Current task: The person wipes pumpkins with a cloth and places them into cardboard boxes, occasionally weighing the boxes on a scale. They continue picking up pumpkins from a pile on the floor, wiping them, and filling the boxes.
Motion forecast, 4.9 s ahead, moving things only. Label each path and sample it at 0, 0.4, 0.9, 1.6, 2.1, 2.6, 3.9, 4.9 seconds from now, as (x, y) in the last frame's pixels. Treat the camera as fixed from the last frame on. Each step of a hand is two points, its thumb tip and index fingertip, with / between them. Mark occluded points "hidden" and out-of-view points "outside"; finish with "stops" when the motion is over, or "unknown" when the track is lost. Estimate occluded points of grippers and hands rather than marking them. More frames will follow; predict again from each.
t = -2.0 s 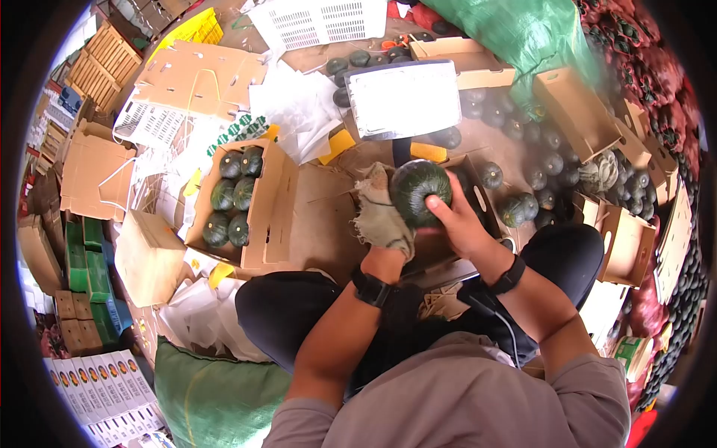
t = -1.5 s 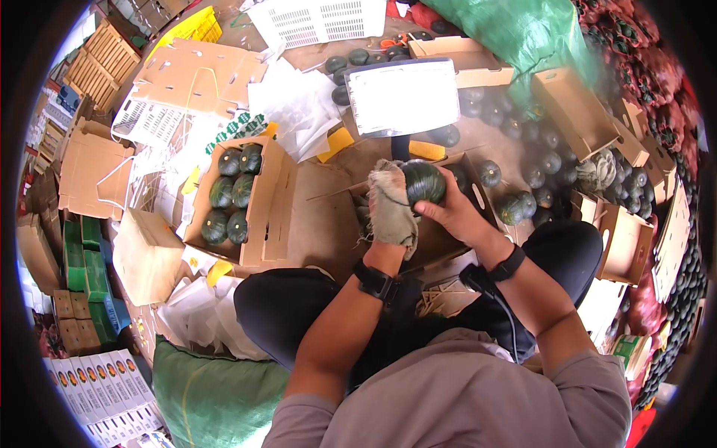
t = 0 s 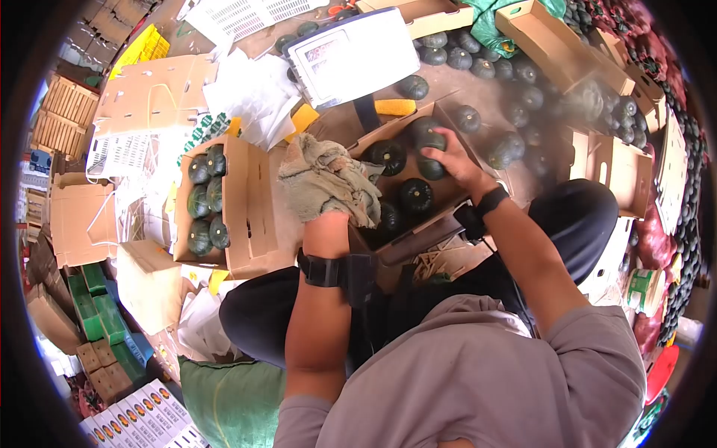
beige wiping cloth: (328, 179) (358, 164) (354, 171) (347, 188) (341, 182) (329, 184) (394, 158) (276, 192)
dark green pumpkin: (432, 159) (388, 178) (387, 160) (381, 155) (391, 175) (373, 171) (414, 167) (449, 167)
left hand: (342, 178)/(332, 175) (407, 156)/(408, 150) (392, 156)/(389, 140) (346, 147)/(362, 133) (364, 156)/(368, 145) (331, 149)/(353, 137) (419, 161)/(393, 135) (314, 251)/(311, 235)
right hand: (424, 149)/(429, 132) (387, 182)/(393, 143) (389, 161)/(389, 133) (381, 173)/(389, 135) (387, 194)/(384, 130) (374, 188)/(380, 129) (411, 189)/(414, 142) (381, 173)/(376, 145)

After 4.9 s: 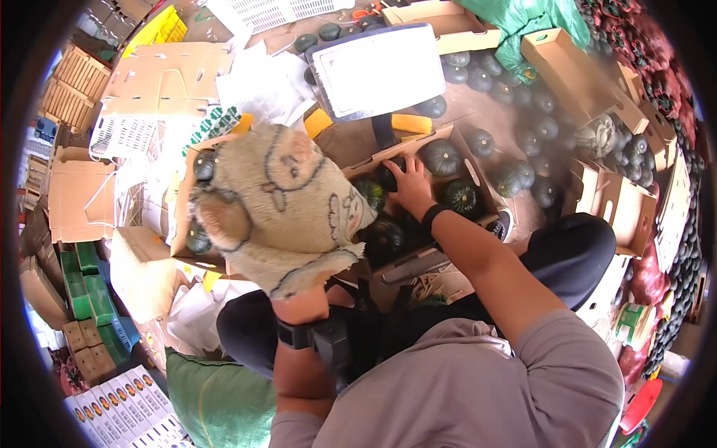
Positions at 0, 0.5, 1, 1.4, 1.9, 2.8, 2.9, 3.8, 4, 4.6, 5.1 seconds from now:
beige wiping cloth: (286, 207) (309, 197) (328, 194) (364, 187) (400, 191) (349, 201) (364, 201) (347, 197) (368, 202) (346, 201) (351, 201)
dark green pumpkin: (391, 175) (426, 174) (387, 192) hidden hidden hidden hidden hidden hidden hidden hidden
dark green pumpkin: (440, 158) (440, 158) (434, 155) (397, 191) (431, 178) (393, 194) (401, 197) (393, 216) (395, 175) (413, 193) (438, 159)
left hand: (319, 271)/(318, 255) (345, 256)/(348, 238) (337, 180)/(338, 161) (371, 157)/(379, 150) (410, 187)/(408, 169) (391, 177)/(394, 165) (377, 167)/(387, 167) (373, 179)/(368, 165) (385, 170)/(390, 156) (356, 165)/(364, 173) (344, 212)/(343, 190)
right hand: (392, 192)/(389, 163) (442, 154)/(408, 158) (430, 172)/(430, 141) (392, 197)/(395, 160) (421, 187)/(429, 148) (395, 208)/(400, 160) (397, 223)/(402, 163) (391, 246)/(391, 176) (390, 189)/(415, 142) (448, 160)/(393, 173) (446, 172)/(455, 150)

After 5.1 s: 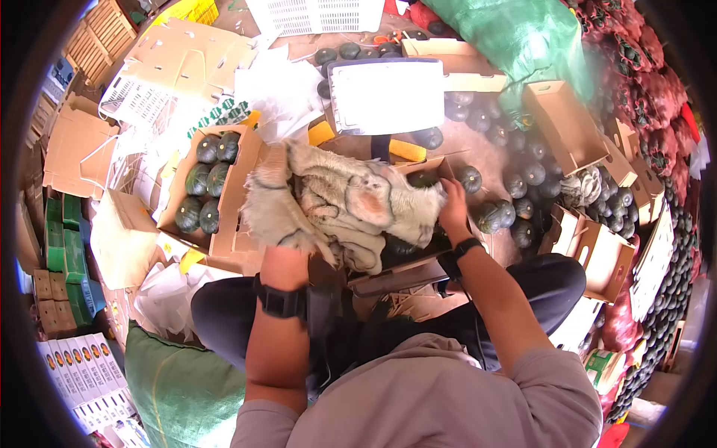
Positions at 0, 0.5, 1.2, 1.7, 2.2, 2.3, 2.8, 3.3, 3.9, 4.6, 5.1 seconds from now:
beige wiping cloth: (342, 204) (357, 241) (176, 233) (145, 246) (128, 182) (210, 97) (537, 168) (539, 186) stops
open cardboard box: (409, 218) (393, 224) (194, 196) (203, 174) stops
open cardboard box: (565, 125) (565, 125) (565, 125) (565, 125) (565, 125) (565, 125) (565, 125) (564, 120) (568, 140) (428, 200) (401, 217)
dark green pumpkin: (468, 178) (468, 178) (468, 178) (468, 178) (468, 178) (468, 178) (468, 178) (468, 178) (468, 178) (470, 176) (498, 184)
left hand: (335, 210)/(337, 191) (322, 240)/(316, 237) (173, 274)/(167, 258) (137, 281)/(125, 266) (64, 133)/(71, 70) outside (549, 129)/(535, 123) (395, 153)/(385, 159) (442, 150)/(433, 157) (446, 225)/(433, 217) (439, 243)/(438, 220)
right hand: (431, 199)/(443, 180) (461, 243)/(459, 245) (229, 151)/(212, 133) unknown

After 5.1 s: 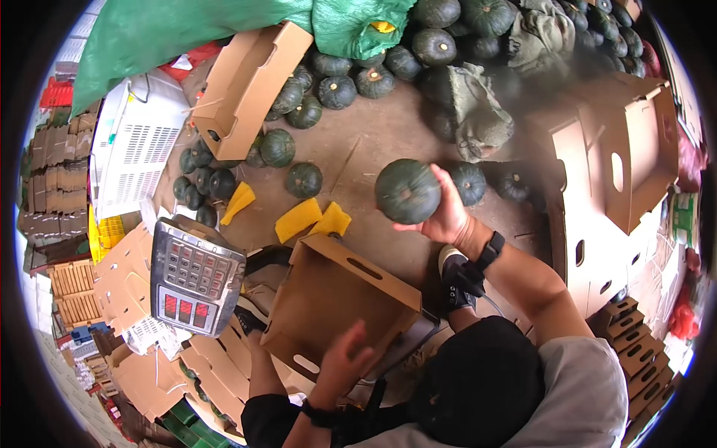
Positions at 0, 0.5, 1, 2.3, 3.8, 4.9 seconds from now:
dark green pumpkin: (408, 192) (320, 290) (321, 277) stops
dark green pumpkin: hidden (440, 212) (373, 283) (376, 305) stops
dark green pumpkin: (465, 184) (465, 184) (465, 184) (306, 318) (310, 304) (310, 304)
dark green pumpkin: hidden hidden hidden hidden (334, 335) (356, 338)
dark green pumpkin: (445, 123) (445, 123) (445, 123) (445, 123) (438, 120) (337, 370)
left hand: (374, 354)/(361, 321) (309, 284)/(303, 279) (321, 295)/(345, 264) (300, 313)/(288, 301) (346, 345)/(320, 318) (332, 357)/(325, 346)
right hand: (434, 163)/(391, 173) (438, 235)/(446, 196) (403, 258)/(375, 245) (471, 172)/(491, 139) (431, 143)/(435, 110) (478, 83)/(508, 67)

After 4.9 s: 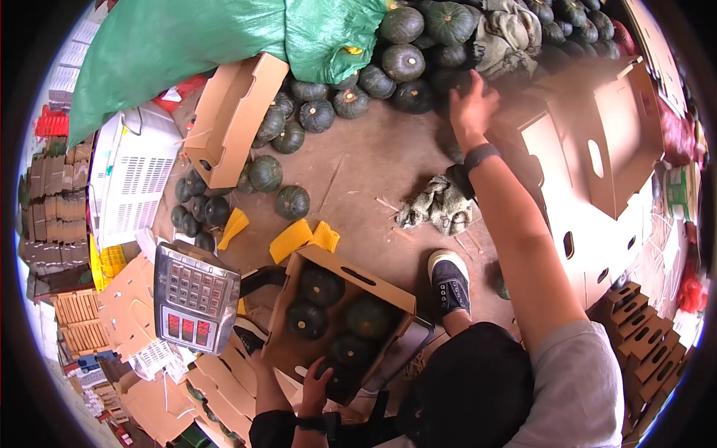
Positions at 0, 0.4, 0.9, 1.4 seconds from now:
dark green pumpkin: (459, 87) (436, 183) (366, 294) (285, 352)
left hand: (332, 370)/(325, 359) (309, 360)/(316, 376) (330, 355)/(328, 305) (301, 348)/(269, 343)
right hand: (447, 92)/(474, 73) (464, 155)/(424, 161) (421, 259)/(375, 253) (451, 211)/(447, 192)

